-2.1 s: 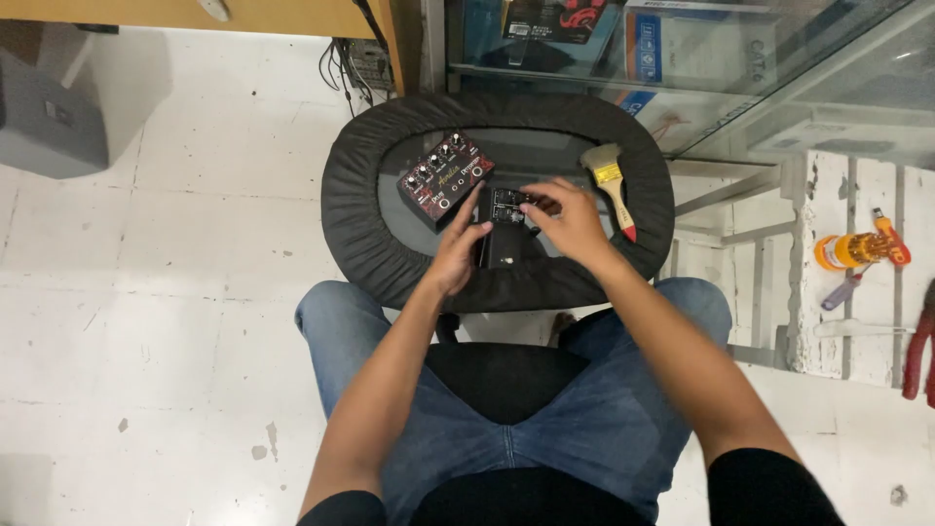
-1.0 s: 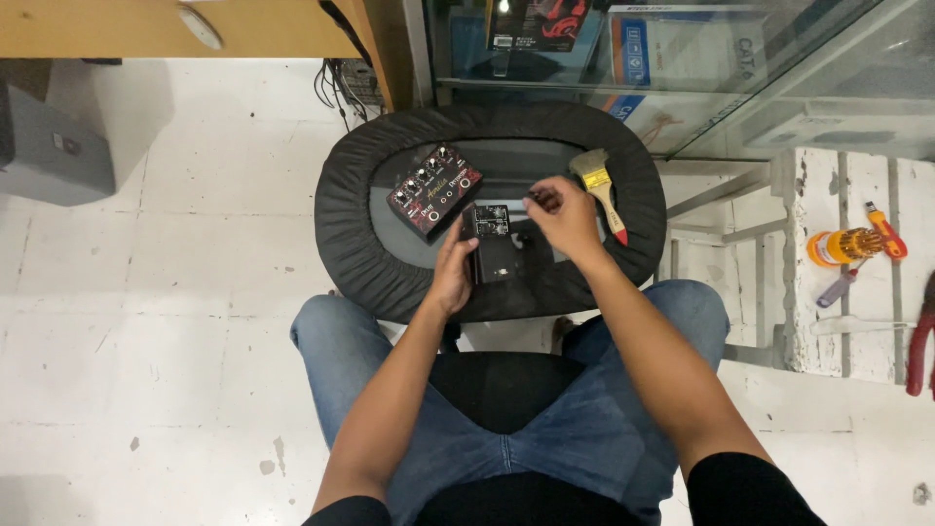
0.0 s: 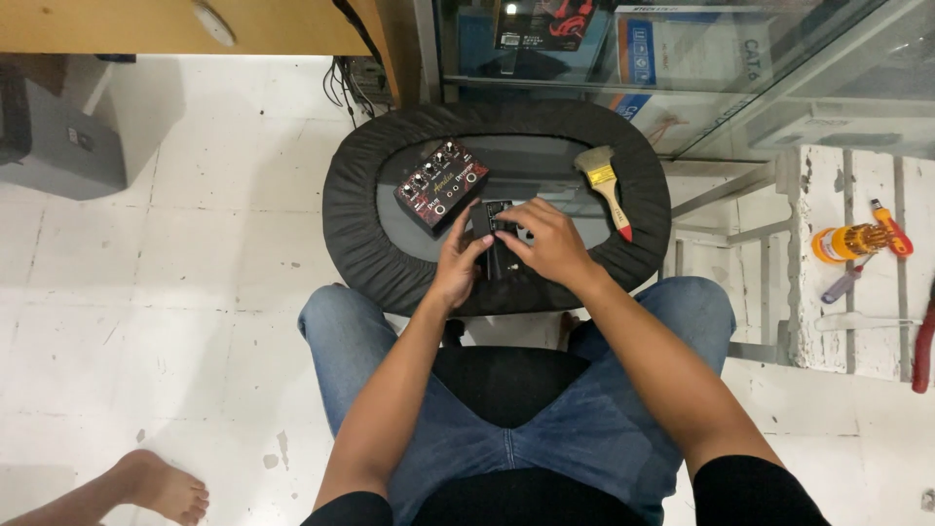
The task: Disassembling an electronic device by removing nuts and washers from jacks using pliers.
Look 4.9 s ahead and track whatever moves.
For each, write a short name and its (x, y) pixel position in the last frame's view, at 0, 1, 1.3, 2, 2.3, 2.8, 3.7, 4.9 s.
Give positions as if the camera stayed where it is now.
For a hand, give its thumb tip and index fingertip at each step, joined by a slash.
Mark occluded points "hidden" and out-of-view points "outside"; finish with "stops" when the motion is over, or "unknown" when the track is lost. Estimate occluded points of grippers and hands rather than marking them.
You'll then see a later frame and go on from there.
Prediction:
small black knob: (501, 221) (537, 214) stops
small black knob: hidden hidden hidden (515, 221) (522, 221) (530, 211) (548, 208) hidden
left hand: (491, 236)/(474, 199) (476, 233)/(465, 209) (486, 236)/(474, 211) (506, 242)/(491, 207) (508, 244)/(492, 211) (500, 238)/(485, 211) (494, 241)/(482, 197) (496, 239)/(485, 197)
right hand: (501, 231)/(499, 217) (563, 202)/(569, 187) (555, 216)/(551, 207) (507, 226)/(513, 212) (508, 225)/(517, 210) (518, 218)/(524, 205) (539, 199)/(537, 194) (515, 220)/(519, 203)

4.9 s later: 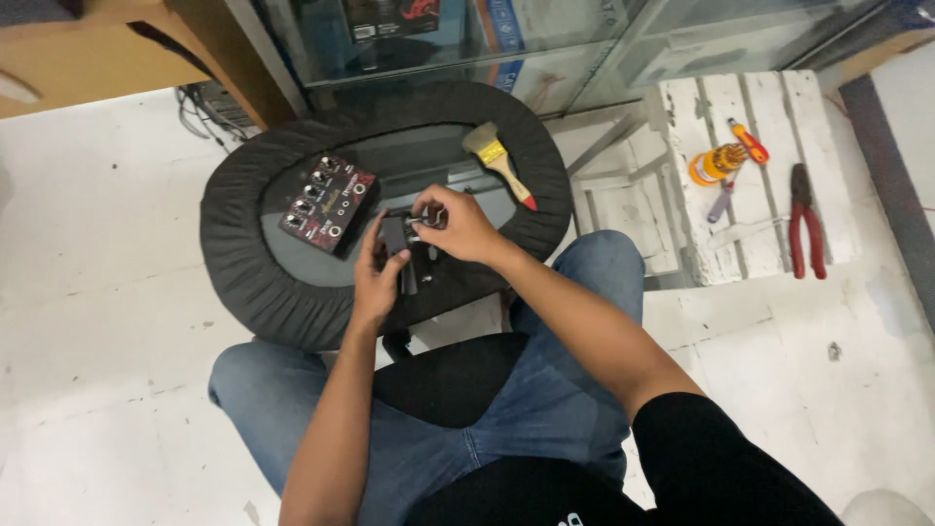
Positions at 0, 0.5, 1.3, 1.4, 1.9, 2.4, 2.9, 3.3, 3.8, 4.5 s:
small black effects pedal: (408, 251) (406, 246) (387, 261) (390, 260) (394, 257) (391, 266) (399, 262) (396, 264) (400, 265) (401, 274)
red-handled pliers: (804, 222) (804, 222) (805, 247) (805, 243) (457, 312) (457, 302) (465, 300) (453, 311) (442, 305) (432, 329)
small black knob: (425, 216) (469, 196) stops
left hand: (405, 249)/(381, 210) (387, 246)/(375, 219) (358, 256)/(354, 214) (357, 251)/(363, 215) (360, 244)/(380, 222) (360, 249)/(379, 227) (363, 247)/(388, 225) (358, 247)/(391, 230) (365, 248)/(392, 233) (387, 259)/(397, 231)
right hand: (416, 225)/(415, 207) (757, 149)/(755, 152) (782, 198)/(781, 187) (779, 206)/(783, 192) (465, 326)/(466, 326) (452, 331)/(466, 330) (452, 334)/(471, 328) (447, 341)/(467, 335) (455, 329)/(443, 322) (454, 338)/(456, 348)

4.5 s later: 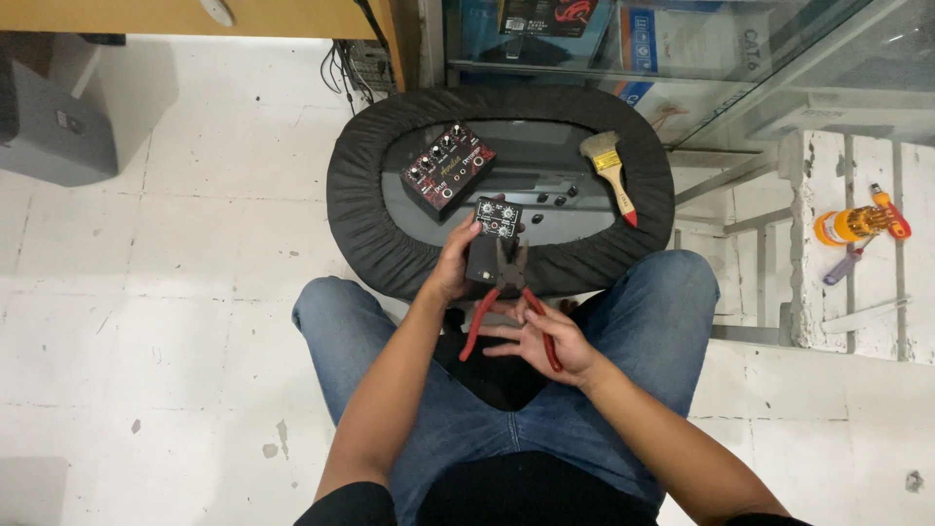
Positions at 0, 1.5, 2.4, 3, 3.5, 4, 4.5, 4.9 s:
small black effects pedal: (492, 240) (492, 244) (492, 249) (496, 248) (492, 248) (494, 248) (484, 258) (508, 234)
red-handled pliers: (510, 297) (517, 298) (525, 303) (521, 306) (522, 308) (525, 308) (524, 314) (526, 305)
left hand: (486, 221)/(500, 200) (488, 242)/(497, 206) (483, 241)/(500, 210) (477, 246)/(494, 213) (486, 250)/(508, 204) (488, 251)/(511, 208) (482, 262)/(512, 222) (487, 222)/(497, 197)
right hand: (528, 311)/(525, 322) (527, 324)/(515, 323) (533, 327)/(520, 328) (532, 331)/(523, 332) (527, 331)/(515, 335) (529, 331)/(519, 334) (539, 333)/(526, 341) (536, 330)/(523, 330)

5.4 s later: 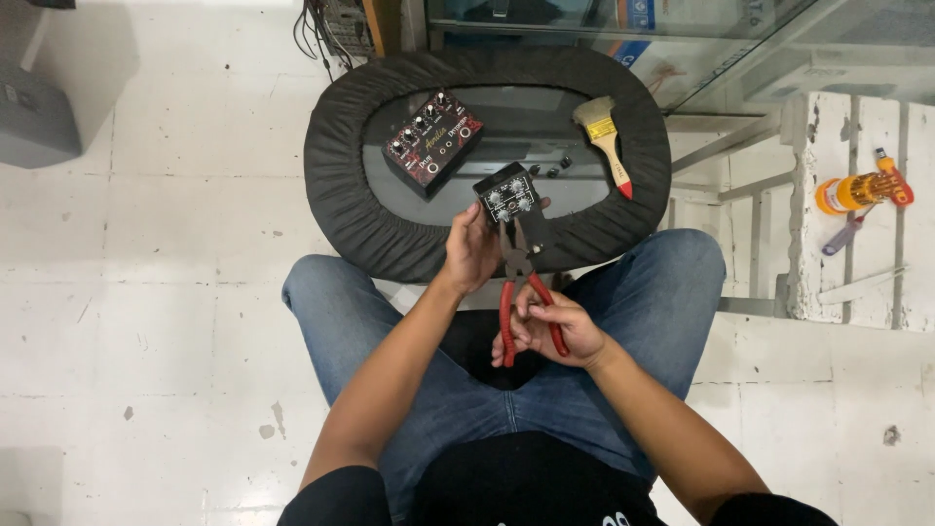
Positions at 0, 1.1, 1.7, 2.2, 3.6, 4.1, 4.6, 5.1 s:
small black effects pedal: (516, 210) (517, 218) (512, 220) (504, 237) (507, 223) (516, 210) stops
red-handled pliers: (522, 283) (516, 284) (518, 287) (518, 291) (496, 303) (501, 296) stops
left hand: (476, 202)/(513, 175) (479, 235)/(522, 181) (467, 195)/(515, 174) (483, 189)/(507, 206) (455, 203)/(487, 185) (452, 184)/(486, 174) (452, 187)/(491, 166) (471, 188)/(479, 182)
right hand: (531, 306)/(520, 312) (524, 308)/(511, 317) (525, 306)/(513, 321) (529, 303)/(517, 318) (504, 323)/(490, 330) (513, 337)/(501, 328) (513, 333)/(501, 323) (518, 330)/(503, 323)

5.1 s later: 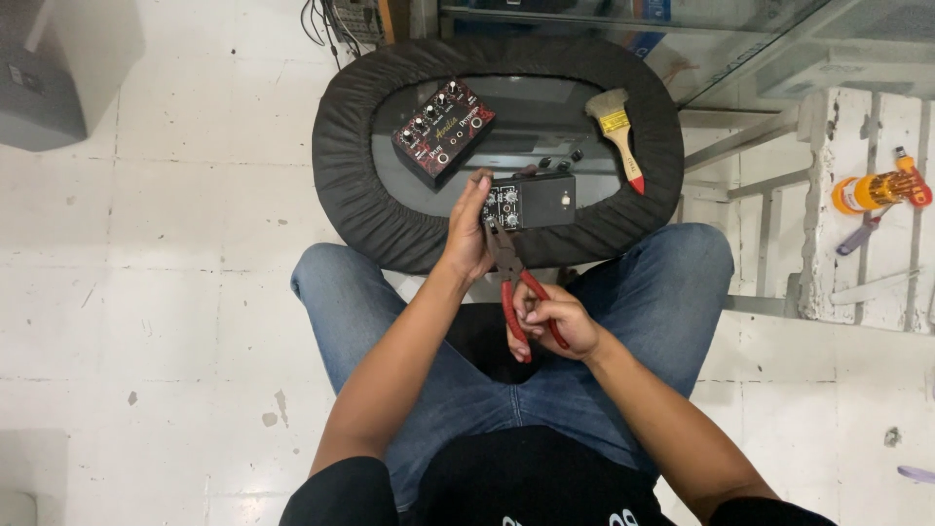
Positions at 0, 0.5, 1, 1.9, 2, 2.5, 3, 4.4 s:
left hand: (483, 179)/(490, 173) (475, 178)/(480, 177) (465, 183)/(469, 182) (485, 180)/(487, 178) (481, 182)/(479, 180) (478, 185)/(476, 181) (477, 182)/(476, 177) (492, 188)/(488, 181)

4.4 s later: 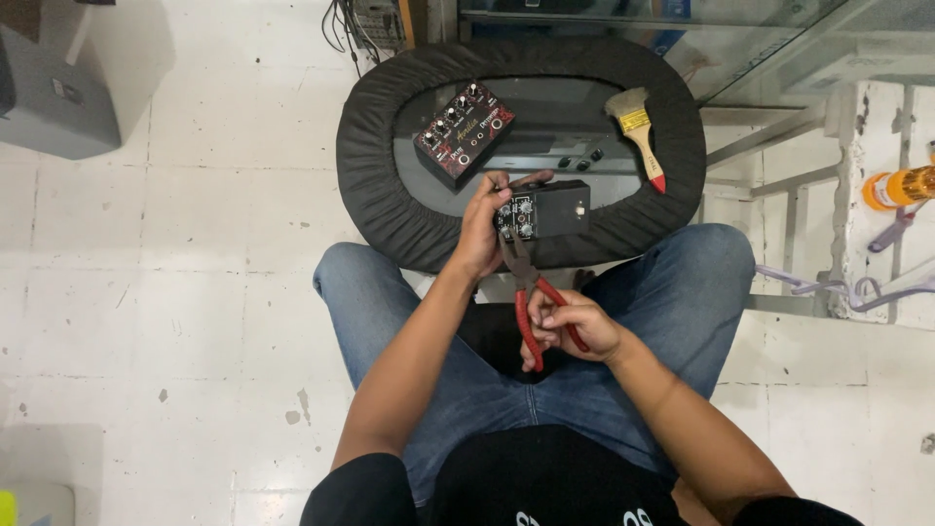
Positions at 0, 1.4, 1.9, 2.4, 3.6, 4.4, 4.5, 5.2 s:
small black effects pedal: (544, 210) (534, 190) (529, 191) (528, 187) (485, 173) (531, 199) (532, 200) (525, 232)
red-handled pliers: (529, 289) (521, 286) (524, 284) (519, 286) (539, 247) (538, 243) (538, 243) hidden
left hand: (510, 189)/(506, 182) (489, 191)/(486, 181) (485, 199)/(485, 188) (487, 196)/(484, 186) (436, 161)/(456, 141) (481, 172)/(508, 154) (482, 178)/(499, 148) (522, 201)/(524, 184)
right hand: (542, 327)/(528, 323) (525, 320)/(514, 318) (531, 320)/(519, 318) (523, 319)/(513, 319) (557, 265)/(553, 254) (575, 203)/(568, 188) (574, 201)/(565, 190) (540, 222)/(541, 215)

